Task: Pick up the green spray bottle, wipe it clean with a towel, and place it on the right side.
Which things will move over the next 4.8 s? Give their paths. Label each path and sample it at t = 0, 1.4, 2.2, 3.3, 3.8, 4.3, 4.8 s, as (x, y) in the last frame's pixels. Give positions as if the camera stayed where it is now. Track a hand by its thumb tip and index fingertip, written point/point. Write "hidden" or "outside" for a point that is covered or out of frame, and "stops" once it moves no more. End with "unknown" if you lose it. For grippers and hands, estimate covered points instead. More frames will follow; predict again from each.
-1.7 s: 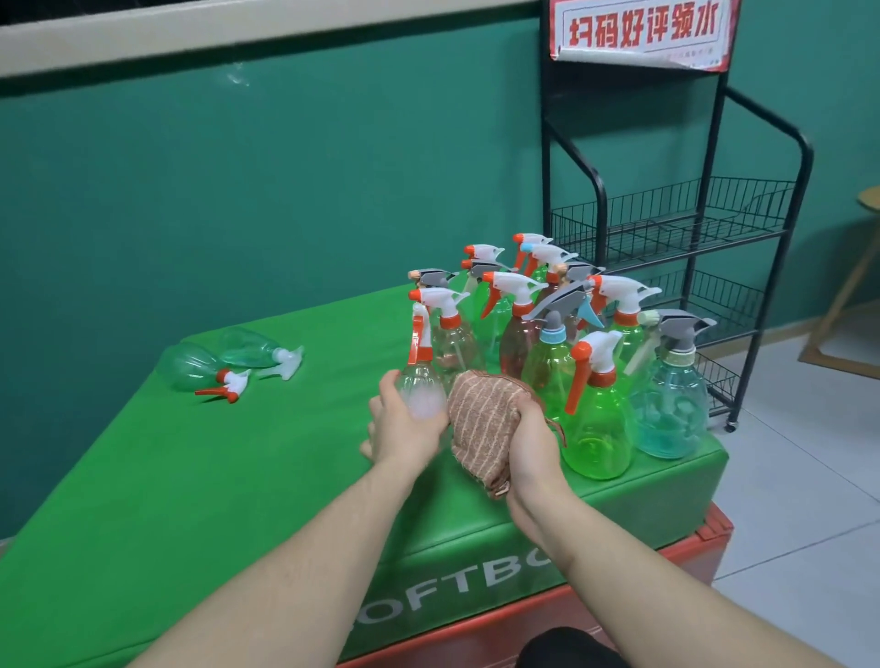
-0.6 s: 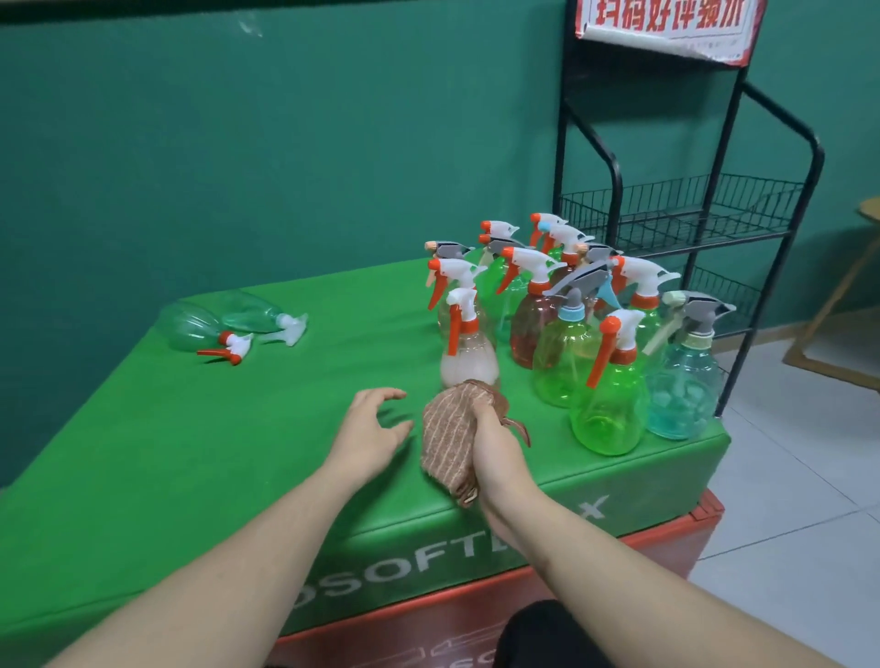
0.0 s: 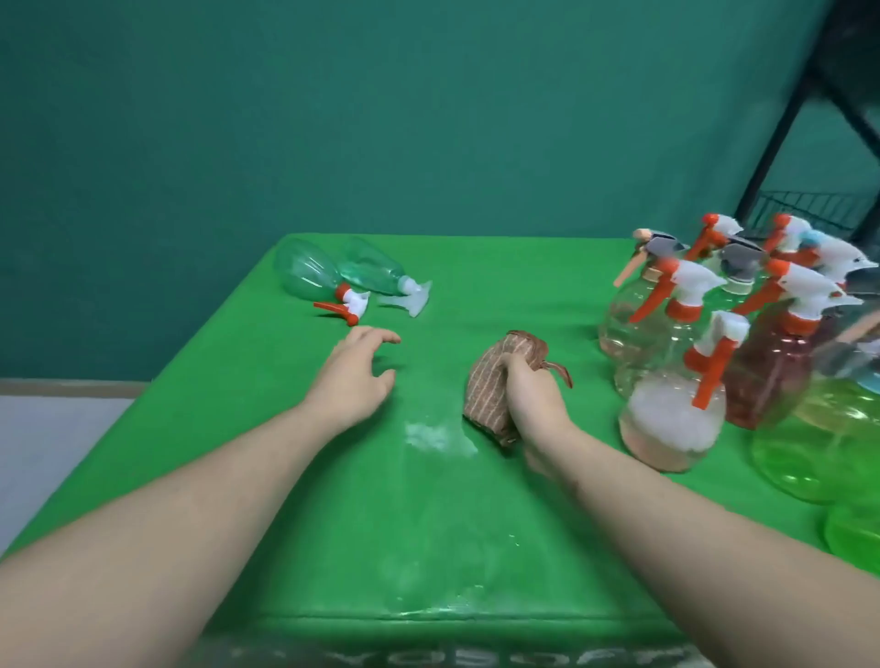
brown striped towel: (495, 387) (475, 399) (566, 524) (593, 524) (571, 462) (491, 496) (510, 526)
green spray bottle with translucent white trigger: (380, 271) (381, 342) (415, 468) (407, 504) (432, 531) (426, 522) (428, 512)
round green spray bottle with orange trigger: (315, 275) (297, 331) (295, 341) stops
left hand: (391, 375)/(397, 340) (417, 424)/(404, 394) (435, 523)/(460, 454) (420, 558)/(426, 445) (445, 567)/(446, 482) (440, 564)/(440, 484) (445, 548)/(442, 450)
right hand: (502, 359)/(490, 377) (480, 372)/(472, 399) (571, 483)/(586, 533) (601, 485)/(621, 538) (577, 438)/(585, 518) (521, 537)/(475, 462) (560, 608)/(507, 497)

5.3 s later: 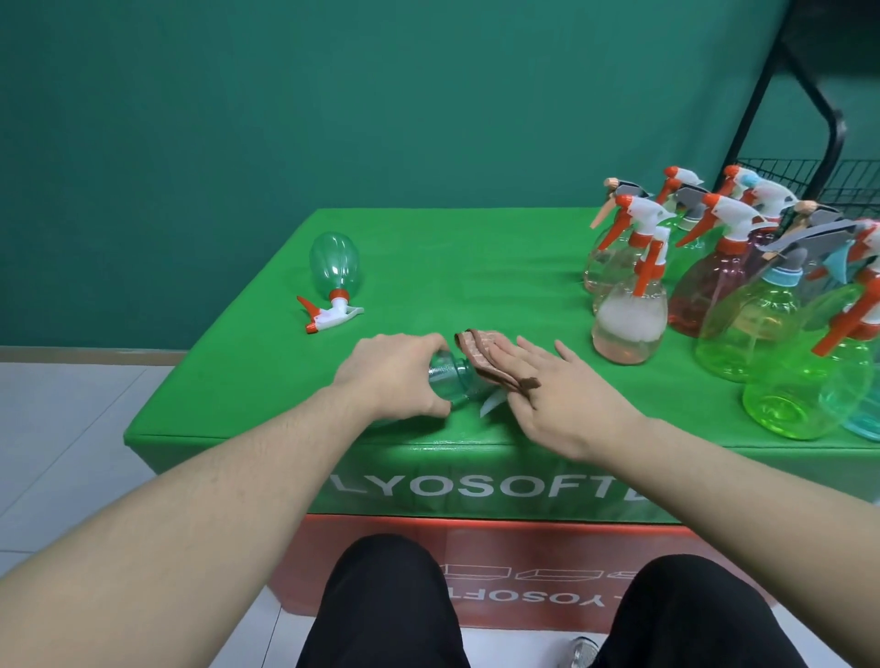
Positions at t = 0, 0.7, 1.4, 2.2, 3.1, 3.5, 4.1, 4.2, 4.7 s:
brown striped towel: (488, 358) (502, 376) (506, 335) (540, 368) (493, 269) (439, 268) (413, 288) (409, 288) (406, 304)
green spray bottle with translucent white trigger: (441, 377) (435, 371) (441, 374) (404, 340) (459, 358) (445, 370) (447, 383) stops
left hand: (455, 398)/(451, 340) (454, 392)/(441, 333) (465, 394)/(449, 333) (435, 341)/(397, 300) (479, 333)/(462, 314) (472, 332)/(442, 310) (452, 347)/(447, 334) (452, 347)/(451, 337) (449, 345)/(449, 348)
right hand: (504, 386)/(486, 337) (521, 434)/(492, 380) (507, 332)/(520, 366) (558, 337)/(531, 365) (481, 270)/(459, 309) (429, 285)/(421, 265) (402, 312)/(373, 294) (402, 312)/(370, 305) (410, 326)/(389, 321)

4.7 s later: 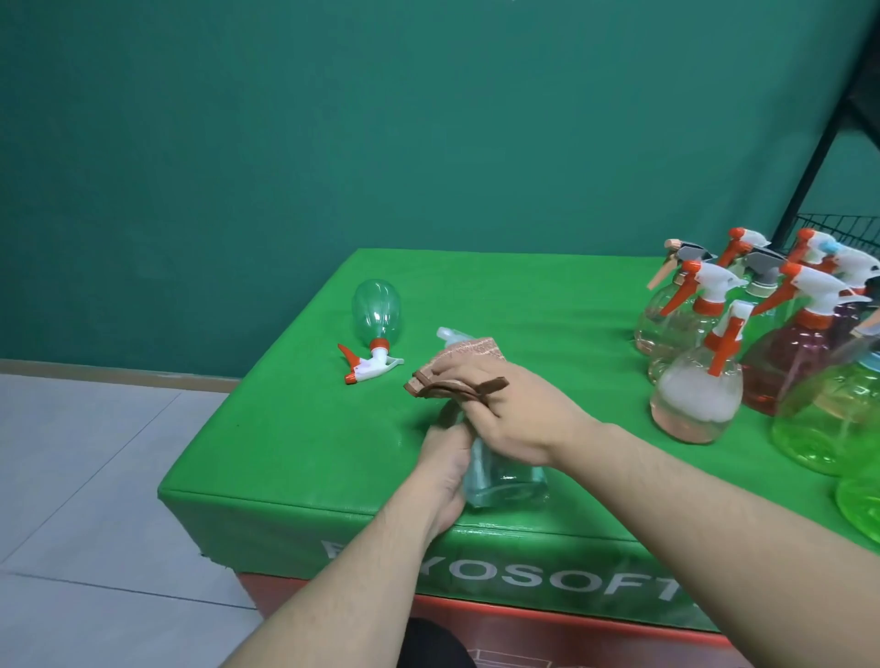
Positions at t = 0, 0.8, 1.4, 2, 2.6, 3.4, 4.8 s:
brown striped towel: (457, 370) (525, 376) (527, 343) (516, 358) (504, 369) (493, 387) (501, 394)
green spray bottle with translucent white trigger: (495, 455) (492, 430) (505, 428) (497, 430) (474, 402) (486, 421) (480, 418)
left hand: (497, 412)/(495, 413) (506, 409)/(497, 405) (506, 406)/(503, 389) (494, 391)/(508, 400) (469, 386)/(502, 397) (459, 383)/(511, 400) (478, 396)/(496, 393)
right hand: (461, 397)/(436, 386) (519, 365)/(500, 359) (508, 350)/(485, 366) (507, 361)/(496, 403) (494, 384)/(489, 331) (496, 424)/(467, 401) (498, 414)/(478, 372)

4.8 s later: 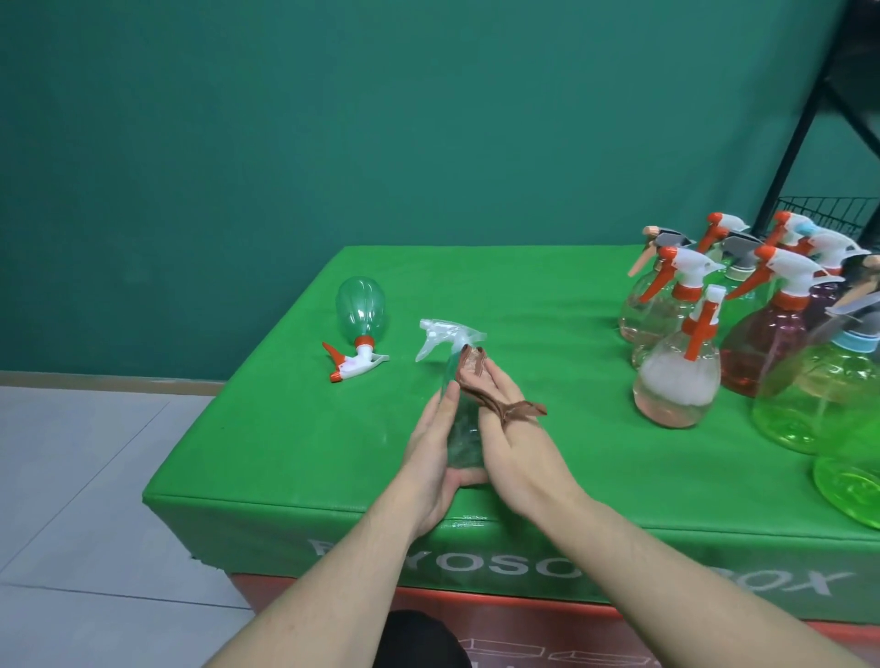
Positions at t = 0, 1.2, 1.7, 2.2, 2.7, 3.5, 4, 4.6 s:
brown striped towel: (481, 386) (458, 342) (470, 396) (478, 432) (467, 356) (478, 421) (483, 432) (470, 347)
green spray bottle with translucent white trigger: (462, 410) (458, 410) (458, 414) (473, 387) (461, 410) (470, 397) (476, 386) (462, 413)
left hand: (458, 388)/(479, 385) (448, 386)/(484, 391) (451, 385)/(492, 393) (467, 385)/(469, 384) (456, 391)/(494, 389) (458, 390)/(474, 387) (470, 393)/(470, 381) (453, 392)/(489, 400)
right hand: (478, 406)/(458, 365) (453, 369)/(437, 332) (474, 429)/(447, 382) (485, 480)/(461, 415) (455, 382)/(453, 336) (478, 460)/(460, 403) (481, 474)/(464, 415) (462, 358)/(474, 326)

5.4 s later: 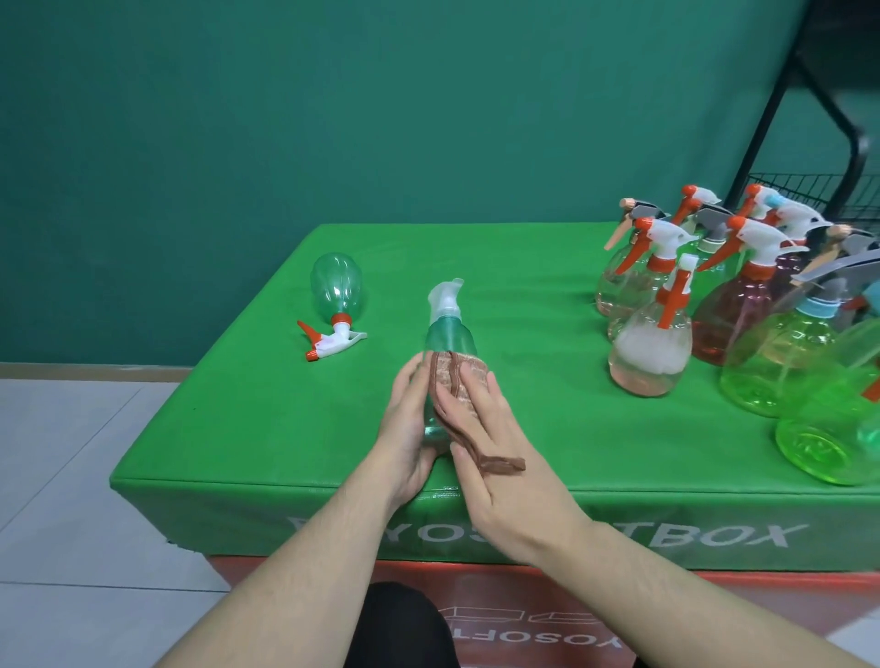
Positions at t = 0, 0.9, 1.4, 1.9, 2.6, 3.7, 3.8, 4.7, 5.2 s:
brown striped towel: (457, 395) (441, 318) (457, 367) (464, 404) (445, 325) (466, 399) (466, 390) (458, 351) (466, 398)
green spray bottle with translucent white trigger: (448, 358) (438, 384) (441, 379) (448, 356) (436, 382) (445, 360) (446, 357) (444, 385) (449, 361)
left hand: (436, 356)/(442, 354) (431, 365)/(465, 370) (434, 352)/(443, 346) (449, 366)/(439, 353) (432, 365)/(465, 366) (450, 368)/(438, 354) (449, 367)/(446, 355) (438, 363)/(440, 344) (441, 359)/(436, 348)
right hand: (458, 439)/(440, 382) (433, 336)/(440, 296) (453, 395)/(438, 342) (458, 454)/(445, 391) (439, 343)/(432, 303) (466, 444)/(450, 384) (463, 432)/(449, 373) (452, 370)/(434, 339) (468, 442)/(441, 403)

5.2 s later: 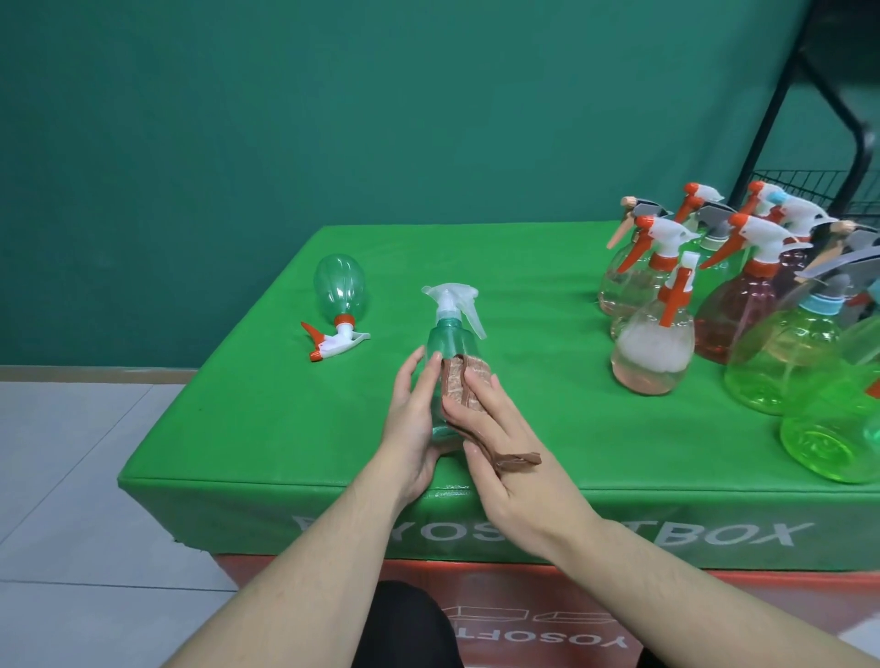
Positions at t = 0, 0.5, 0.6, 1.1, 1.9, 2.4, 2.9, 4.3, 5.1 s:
brown striped towel: (467, 397) (464, 373) (459, 360) (460, 343) (471, 397) (460, 346) (461, 361) (476, 348) (534, 439)
green spray bottle with translucent white trigger: (451, 361) (448, 373) (444, 378) (445, 379) (447, 357) (444, 373) (436, 375) (438, 365) (513, 345)
left hand: (442, 358)/(438, 348) (444, 361)/(460, 354) (442, 364)/(460, 353) (433, 366)/(460, 361) (449, 364)/(440, 352) (442, 365)/(461, 358) (429, 368)/(454, 367) (462, 371)/(463, 364) (566, 372)/(514, 339)
right hand: (470, 441)/(443, 402) (459, 409)/(440, 376) (456, 390)/(438, 355) (450, 354)/(439, 321) (466, 437)/(454, 381) (455, 359)/(443, 317) (453, 374)/(439, 334) (467, 341)/(450, 336) (561, 373)/(513, 374)

